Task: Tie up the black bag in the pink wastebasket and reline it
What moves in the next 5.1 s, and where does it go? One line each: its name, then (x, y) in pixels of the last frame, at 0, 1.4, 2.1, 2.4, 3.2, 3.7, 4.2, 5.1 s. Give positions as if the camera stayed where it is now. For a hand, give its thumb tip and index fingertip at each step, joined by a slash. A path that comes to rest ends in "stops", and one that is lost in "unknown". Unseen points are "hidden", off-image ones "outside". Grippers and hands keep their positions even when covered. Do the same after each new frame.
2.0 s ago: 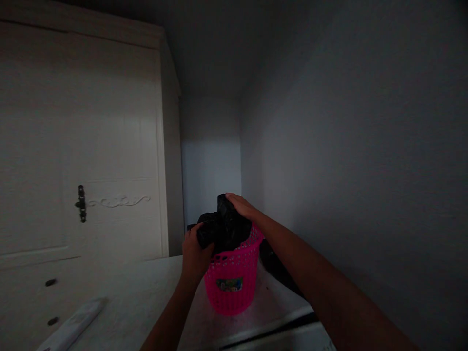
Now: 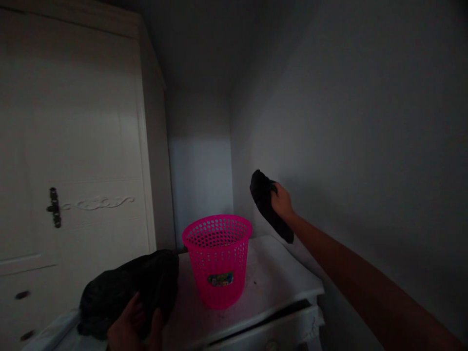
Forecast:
black plastic bag: (268, 204) (214, 222) (212, 228) (210, 235) (213, 233) (216, 233) (214, 226) (214, 226)
right hand: (272, 191)/(267, 187) (221, 211)/(219, 199) (235, 213)/(225, 214) (228, 217)/(220, 218) (231, 219)/(224, 220) (225, 218)/(226, 226) (237, 198)/(236, 207) (250, 206)/(251, 201)

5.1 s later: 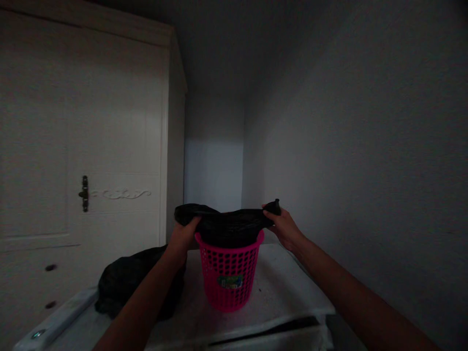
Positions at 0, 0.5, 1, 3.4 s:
black plastic bag: (230, 227) (231, 229) (228, 248) hidden
left hand: (199, 217)/(201, 214) (194, 224)/(198, 221) (192, 250)/(193, 244) unknown
right hand: (263, 211)/(263, 207) (266, 231)/(264, 216) (269, 235)/(267, 230) unknown

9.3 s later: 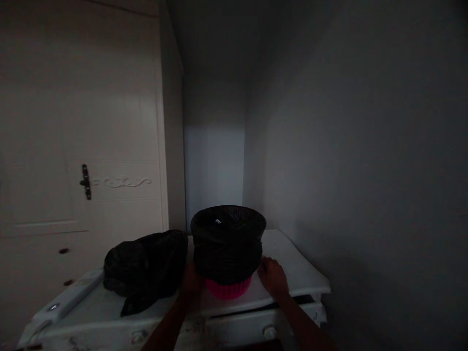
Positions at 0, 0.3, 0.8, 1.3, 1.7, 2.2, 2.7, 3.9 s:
black plastic bag: (227, 245) (227, 245) (227, 239) (225, 231) (227, 224) (229, 218) (221, 210) (224, 218)
left hand: (210, 265)/(209, 262) (198, 260)/(197, 253) (196, 259)/(188, 245) (211, 251)/(201, 231) (213, 232)/(213, 229) (196, 212)/(195, 217) (187, 187)/(191, 186) (214, 196)/(217, 197)
right hand: (263, 265)/(261, 266) (263, 264)/(260, 264) (250, 266)/(263, 243) (247, 257)/(245, 241) (255, 230)/(246, 224) (258, 198)/(257, 203) (241, 177)/(239, 176) unknown

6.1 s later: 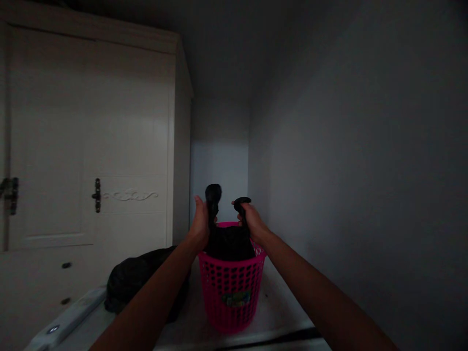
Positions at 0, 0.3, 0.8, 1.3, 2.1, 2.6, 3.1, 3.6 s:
left hand: (206, 195)/(221, 206) (242, 217)/(236, 207) (230, 212)/(233, 217) (233, 212)/(236, 221) (227, 220)/(228, 219) (223, 216)/(226, 218) (226, 212)/(228, 216) (205, 216)/(206, 218)
right hand: (239, 202)/(235, 204) (229, 204)/(227, 200) (237, 225)/(232, 224) (225, 211)/(223, 214) (227, 227)/(224, 208) (233, 232)/(228, 212) (234, 229)/(237, 230) (266, 231)/(267, 236)

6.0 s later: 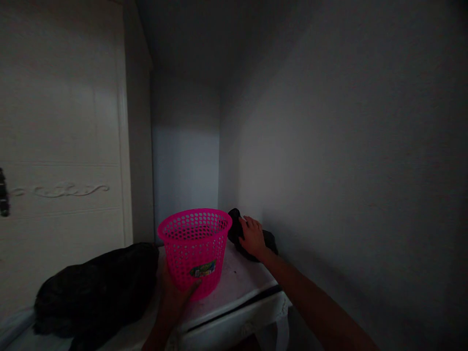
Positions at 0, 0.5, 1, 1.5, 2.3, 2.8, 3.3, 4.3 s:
black plastic bag: (251, 240) (250, 251) stops

